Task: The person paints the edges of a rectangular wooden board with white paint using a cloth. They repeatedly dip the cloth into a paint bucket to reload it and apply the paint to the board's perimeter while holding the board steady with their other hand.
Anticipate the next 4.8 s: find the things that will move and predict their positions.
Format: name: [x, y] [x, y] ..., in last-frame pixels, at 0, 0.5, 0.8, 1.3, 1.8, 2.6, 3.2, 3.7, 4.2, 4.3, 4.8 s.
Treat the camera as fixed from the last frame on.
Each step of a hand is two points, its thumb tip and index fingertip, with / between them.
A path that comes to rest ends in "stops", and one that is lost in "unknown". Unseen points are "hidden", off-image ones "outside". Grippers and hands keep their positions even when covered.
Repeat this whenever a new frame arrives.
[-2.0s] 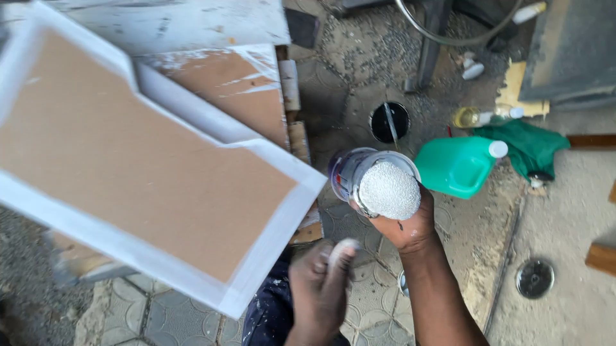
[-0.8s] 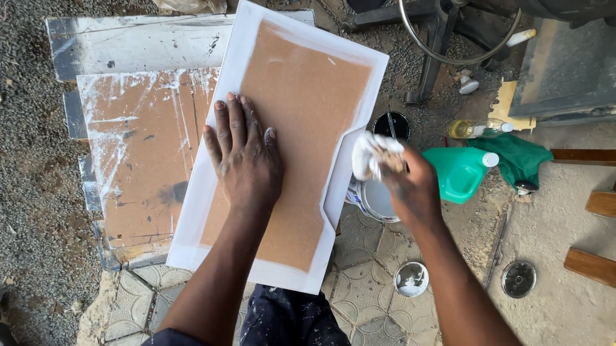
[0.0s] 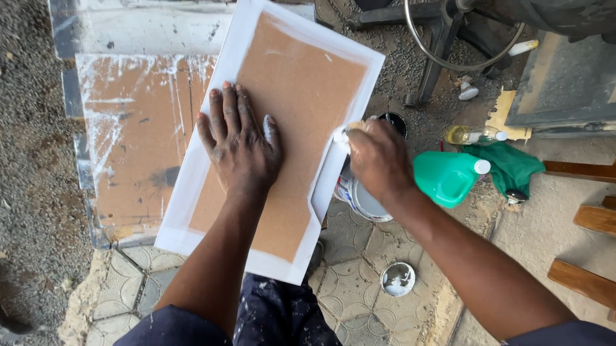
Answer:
paint-soaked white cloth pad: [348, 136] [326, 199] [347, 139] [331, 169] [341, 144] [379, 139] [341, 227] [324, 223] [353, 134] [397, 131] [333, 162]
right hand: [352, 143]/[351, 139] [329, 213]/[328, 212] [355, 141]/[352, 139] [337, 172]/[326, 165] [344, 167]/[339, 164] [384, 143]/[385, 147] [340, 226]/[334, 230] [335, 221]/[334, 213] [357, 143]/[364, 144] [403, 139]/[406, 132] [329, 173]/[333, 176]

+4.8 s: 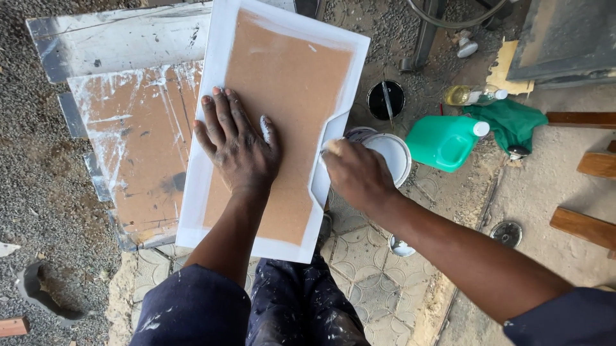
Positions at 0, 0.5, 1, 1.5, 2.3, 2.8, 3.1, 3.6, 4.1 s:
wooden board with white edges: [272, 127] [269, 127] [270, 125] [271, 126] [285, 120] [294, 120] [287, 120] [281, 123] [278, 124]
paint-soaked white cloth pad: [329, 151] [362, 115] [322, 182] [356, 188] [370, 64] [377, 48] [383, 74] [354, 118] [353, 121]
left hand: [264, 119]/[229, 93] [264, 119]/[227, 90] [263, 116]/[227, 88] [264, 119]/[228, 91] [331, 75]/[290, 33] [335, 77]/[295, 36] [332, 77]/[292, 36] stops
right hand: [326, 162]/[331, 164] [366, 110]/[381, 105] [326, 196]/[318, 191] [362, 196]/[360, 185] [376, 64]/[380, 57] [391, 34]/[382, 36] [386, 72]/[380, 69] [346, 119]/[361, 125] [343, 125]/[362, 133]

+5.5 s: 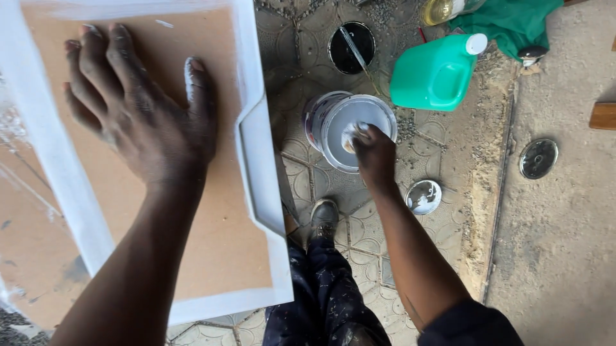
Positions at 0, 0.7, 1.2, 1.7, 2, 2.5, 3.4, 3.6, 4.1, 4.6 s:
wooden board with white edges: [149, 139] [151, 150] [151, 151] [150, 152] [150, 154] [147, 151] [164, 140] [165, 147] [185, 174] [185, 161]
paint-soaked white cloth pad: [353, 136] [347, 133] [340, 146] [351, 144] [340, 152] [352, 148] [347, 193] [325, 273] [357, 215] [354, 267]
left hand: [196, 59]/[115, 27] [195, 61]/[116, 28] [194, 63]/[115, 28] [194, 62]/[116, 29] [193, 64]/[115, 29] [190, 60]/[110, 26] [192, 65]/[117, 34] [189, 75]/[121, 54] [213, 156]/[151, 124] [221, 154]/[154, 123]
right hand: [355, 137]/[356, 127] [347, 126]/[354, 134] [344, 137]/[346, 142] [353, 130]/[343, 139] [339, 139]/[340, 145] [365, 151]/[356, 147] [359, 172]/[341, 175] [340, 257]/[322, 241] [370, 225]/[358, 189] [363, 269]/[351, 253]

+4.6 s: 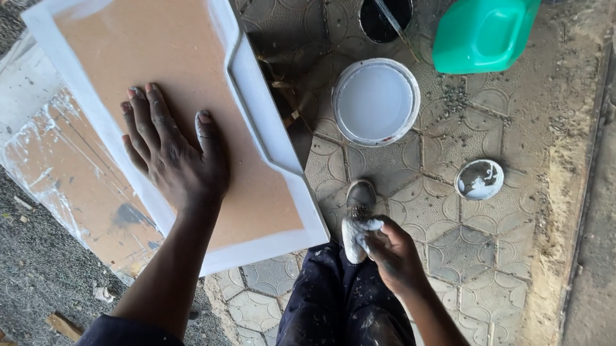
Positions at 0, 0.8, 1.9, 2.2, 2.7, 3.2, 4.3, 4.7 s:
paint-soaked white cloth pad: [357, 236] [334, 103] [346, 219] [342, 214] [311, 79] [288, 56] [327, 179] [316, 174]
left hand: [202, 113]/[147, 87] [199, 113]/[144, 86] [213, 116]/[158, 86] [212, 122]/[158, 93] [208, 118]/[154, 88] [217, 117]/[160, 85] [216, 113]/[158, 83] [213, 118]/[157, 88]
right hand: [364, 238]/[356, 223] [348, 115]/[328, 101] [335, 205]/[332, 203] [334, 196]/[331, 200] [298, 51]/[291, 59] [288, 34]/[291, 44] [307, 163]/[302, 170] [312, 155]/[318, 169]

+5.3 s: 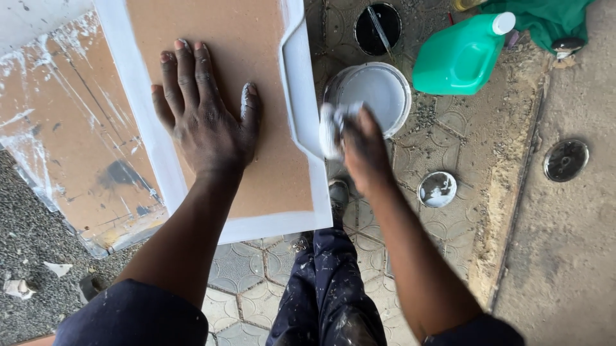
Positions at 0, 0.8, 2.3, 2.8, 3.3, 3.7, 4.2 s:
paint-soaked white cloth pad: [334, 130] [320, 122] [305, 41] [309, 32] [328, 1] outside [340, 78]
right hand: [339, 113]/[339, 114] [341, 140]/[313, 125] [315, 61]/[303, 50] [306, 35]/[322, 37] outside outside [348, 85]/[338, 59]

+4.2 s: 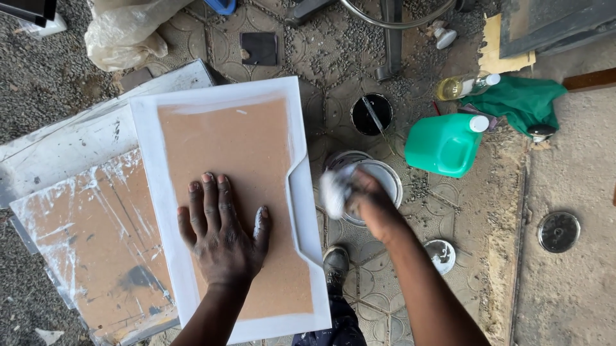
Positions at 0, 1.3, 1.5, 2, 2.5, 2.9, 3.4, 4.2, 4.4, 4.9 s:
wooden board with white edges: [236, 211] [227, 209] [229, 206] [227, 206] [227, 206] [230, 208] [226, 211] [219, 218] [217, 219] [223, 216]
paint-soaked white cloth pad: [336, 190] [372, 185] [364, 194] [361, 182] [360, 195] [356, 207] [359, 196] [308, 208] [296, 177] [300, 175]
left hand: [264, 210]/[219, 178] [259, 207]/[216, 179] [260, 207]/[217, 178] [259, 209]/[217, 181] [259, 206]/[218, 178] [258, 207]/[217, 179] [254, 209]/[215, 180] [250, 214]/[207, 185] [250, 216]/[207, 185] [254, 213]/[210, 182]
right hand: [343, 197]/[335, 173] [377, 179]/[376, 183] [364, 191]/[370, 187] [358, 187]/[363, 182] [366, 181]/[365, 190] [356, 189]/[358, 198] [373, 196]/[365, 179] [329, 224]/[305, 213] [311, 187]/[293, 180] [306, 186]/[304, 188]

